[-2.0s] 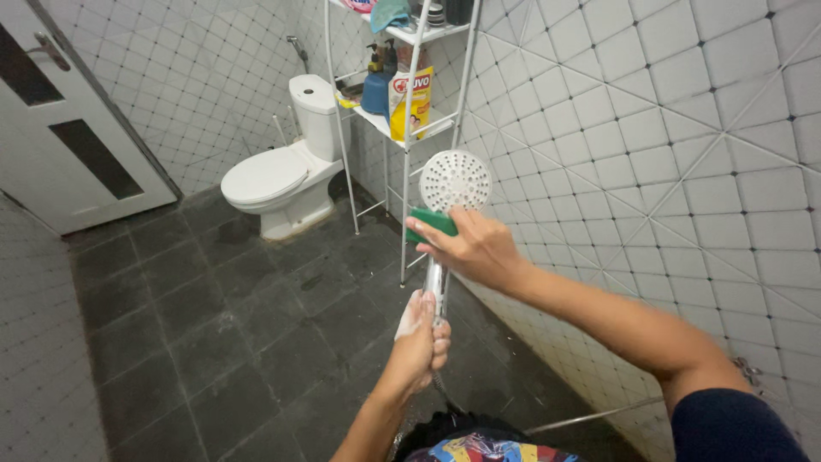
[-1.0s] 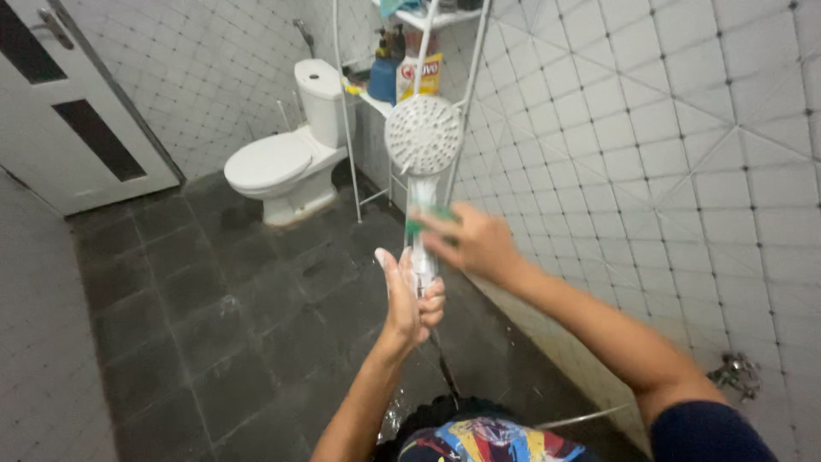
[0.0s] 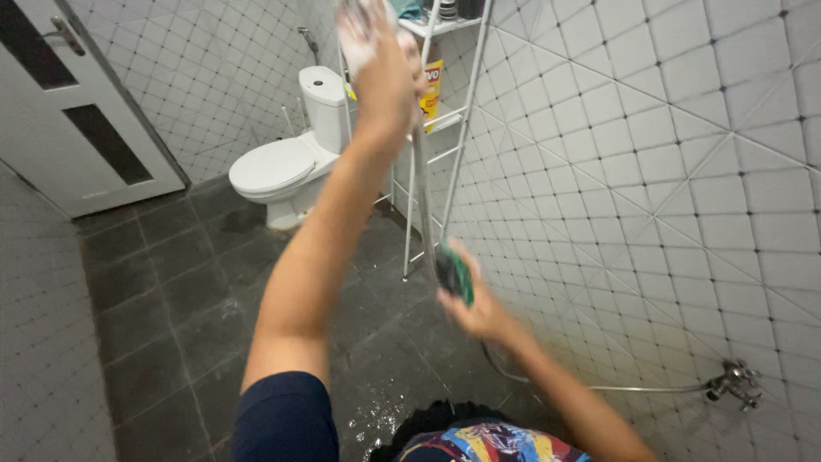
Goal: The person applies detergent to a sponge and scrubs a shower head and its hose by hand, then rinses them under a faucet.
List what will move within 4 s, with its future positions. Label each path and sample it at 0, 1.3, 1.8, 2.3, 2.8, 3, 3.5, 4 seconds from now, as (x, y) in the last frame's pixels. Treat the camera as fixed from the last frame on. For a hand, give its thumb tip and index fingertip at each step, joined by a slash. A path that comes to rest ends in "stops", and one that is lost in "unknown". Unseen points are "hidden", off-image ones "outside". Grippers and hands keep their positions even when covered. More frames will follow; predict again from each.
handheld shower head with hose: (361, 15) (359, 123) (207, 238) (250, 390) (329, 379) (336, 382) (338, 400) (373, 346)
green scrub brush: (453, 273) (469, 263) (469, 263) (469, 263) (469, 263) (469, 263) (458, 262) (440, 324)
left hand: (381, 20)/(363, 15) (366, 107)/(388, 118) (252, 296)/(278, 280) (317, 420)/(340, 416) (382, 388)/(382, 387) (370, 389)/(375, 386) (349, 404)/(358, 401) (410, 367)/(409, 372)
right hand: (440, 295)/(455, 236) (449, 266)/(442, 257) (431, 378)/(430, 377) (470, 412)/(468, 406) (498, 344)/(499, 345) (494, 308)/(498, 300) (470, 273)/(471, 258) (456, 346)/(460, 334)

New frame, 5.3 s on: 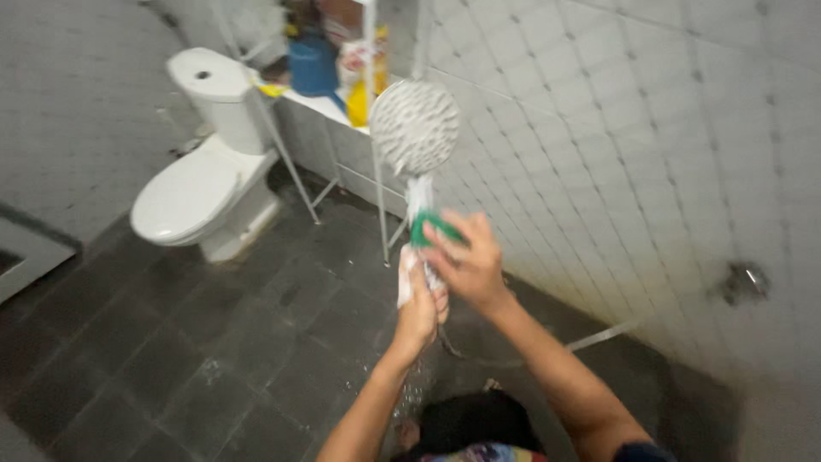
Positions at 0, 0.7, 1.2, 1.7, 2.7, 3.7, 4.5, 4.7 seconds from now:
handheld shower head with hose: (417, 160) (499, 118) (534, 116) (553, 92) (624, 85) (387, 33) (490, 83) (504, 107)
green scrub brush: (436, 231) (633, 378) (762, 379) (664, 396) (696, 391) outside (612, 423) (617, 380)
left hand: (413, 259)/(427, 246) (537, 238)/(497, 213) (588, 251)/(542, 221) (611, 238)/(559, 202) (643, 185)/(581, 152) (416, 100)/(359, 87) (555, 207)/(509, 184) (574, 239)/(511, 214)
right hand: (422, 258)/(425, 230) (550, 353)/(568, 314) (641, 334)/(645, 291) (594, 348)/(602, 316) (592, 347)/(628, 307) (611, 429)/(626, 397) (545, 394)/(569, 369) (567, 353)/(569, 324)

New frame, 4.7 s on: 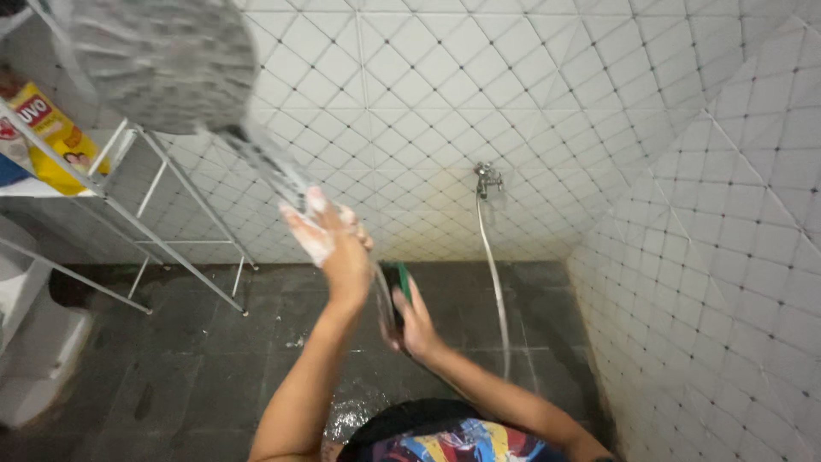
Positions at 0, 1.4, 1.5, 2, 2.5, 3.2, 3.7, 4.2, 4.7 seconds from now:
handheld shower head with hose: (205, 103) (397, 82) (385, 77) (243, 24) (344, 112) (413, 195) (430, 213) (442, 246) (432, 240)
green scrub brush: (396, 290) (464, 357) (481, 362) (534, 372) (491, 305) (419, 261) (436, 235) (467, 215) (444, 220)
left hand: (320, 194)/(282, 196) (393, 156)/(411, 169) (382, 149)/(404, 167) (243, 79)/(284, 106) (340, 186)/(363, 195) (398, 270)/(409, 258) (412, 288)/(422, 286) (435, 314)/(439, 304) (434, 315)/(435, 308)
right hand: (400, 295)/(400, 272) (461, 368)/(459, 332) (474, 373)/(473, 339) (533, 384)/(527, 345) (484, 313)/(492, 282) (417, 279)/(404, 257) (428, 268)/(415, 247) (452, 243)/(444, 217) (441, 238)/(433, 213)

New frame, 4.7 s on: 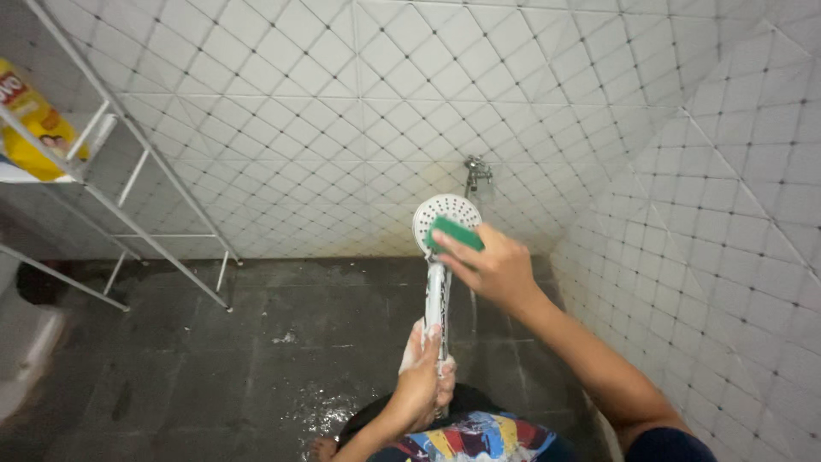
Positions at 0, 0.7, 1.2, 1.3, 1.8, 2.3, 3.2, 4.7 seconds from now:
handheld shower head with hose: (439, 254) (444, 251) (448, 226) (454, 238) (471, 258) (461, 248) (436, 236) (461, 266)
green scrub brush: (454, 237) (449, 213) (438, 245) (465, 243) (491, 188) (482, 169) (445, 224) (473, 218)
left hand: (437, 332)/(439, 323) (440, 327)/(441, 319) (438, 326)/(440, 321) (438, 329)/(441, 323) (448, 330)/(449, 321) (444, 330)/(444, 322) (431, 323)/(434, 321) (446, 327)/(436, 379)
right hand: (450, 255)/(444, 230) (442, 239)/(435, 215) (438, 258)/(428, 234) (450, 256)/(440, 230) (468, 220)/(463, 193) (466, 202)/(464, 177) (442, 234)/(436, 209) (459, 241)/(461, 212)

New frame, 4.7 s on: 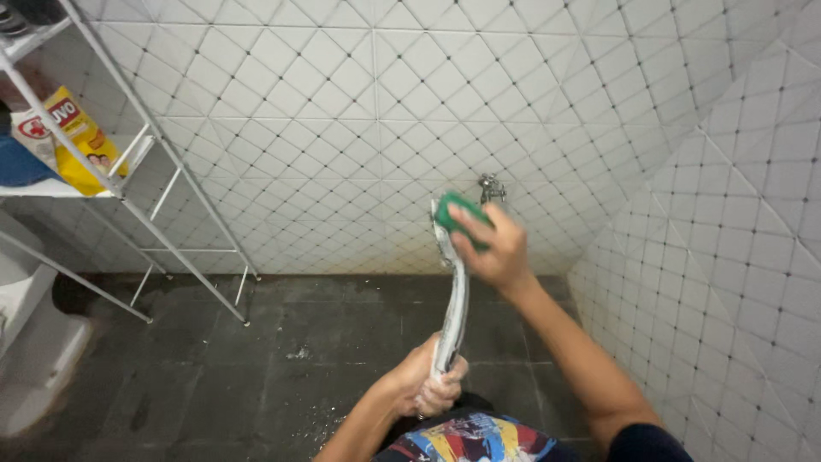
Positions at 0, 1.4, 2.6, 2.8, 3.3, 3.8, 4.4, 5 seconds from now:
handheld shower head with hose: (455, 267) (458, 202) (488, 141) (487, 146) (485, 146) (493, 133) (489, 160) (489, 177)
green scrub brush: (463, 218) (463, 154) (496, 121) (524, 77) (518, 91) (500, 108) (525, 75) (524, 81)
left hand: (445, 328)/(439, 378) (448, 254)/(454, 264) (492, 171)/(483, 167) (492, 166)/(484, 168) (488, 170)/(476, 173) (486, 173)/(475, 167) (490, 182)/(478, 183) (480, 197)/(478, 187)
right hand: (451, 241)/(451, 214) (464, 210)/(471, 188) (496, 173)/(488, 158) (511, 143)/(511, 122) (509, 147)/(506, 127) (499, 150)/(493, 134) (529, 124)/(525, 103) (516, 133)/(505, 107)

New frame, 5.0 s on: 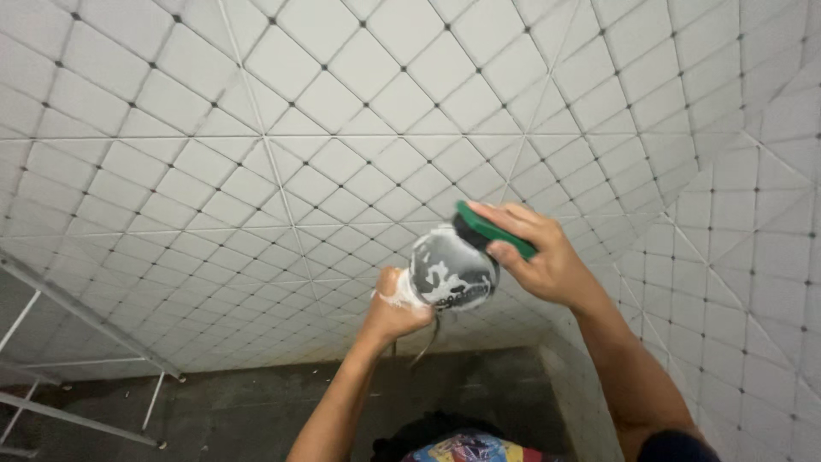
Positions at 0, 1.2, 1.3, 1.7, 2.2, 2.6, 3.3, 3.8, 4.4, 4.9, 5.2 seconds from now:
handheld shower head with hose: (449, 272) (372, 363) (378, 344) (414, 313) (445, 310) (459, 318) (458, 321) (453, 317) (460, 316) stops
green scrub brush: (491, 231) (487, 348) (480, 355) (464, 385) stops
cross-shaped faucet handle with blue cap: hidden (472, 255) (472, 255) (472, 255) (472, 255) (479, 243) stops
left hand: (438, 298)/(436, 284) (385, 376)/(391, 368) (385, 355)/(399, 348) (427, 333)/(427, 326) (453, 327)/(450, 324) (464, 324)/(466, 327) (457, 309)/(465, 326) (448, 316)/(454, 319) (457, 310)/(444, 305) (472, 301)/(464, 296) (462, 315)/(462, 304)
right hand: (482, 246)/(466, 205) (488, 357)/(495, 355) (481, 363)/(489, 361) (465, 383)/(476, 377) (503, 330)/(508, 335) (460, 241)/(479, 247) (476, 273)/(479, 260) (464, 304)/(467, 293) (462, 324)/(470, 319) (450, 329)/(451, 335) (448, 327)/(444, 330)

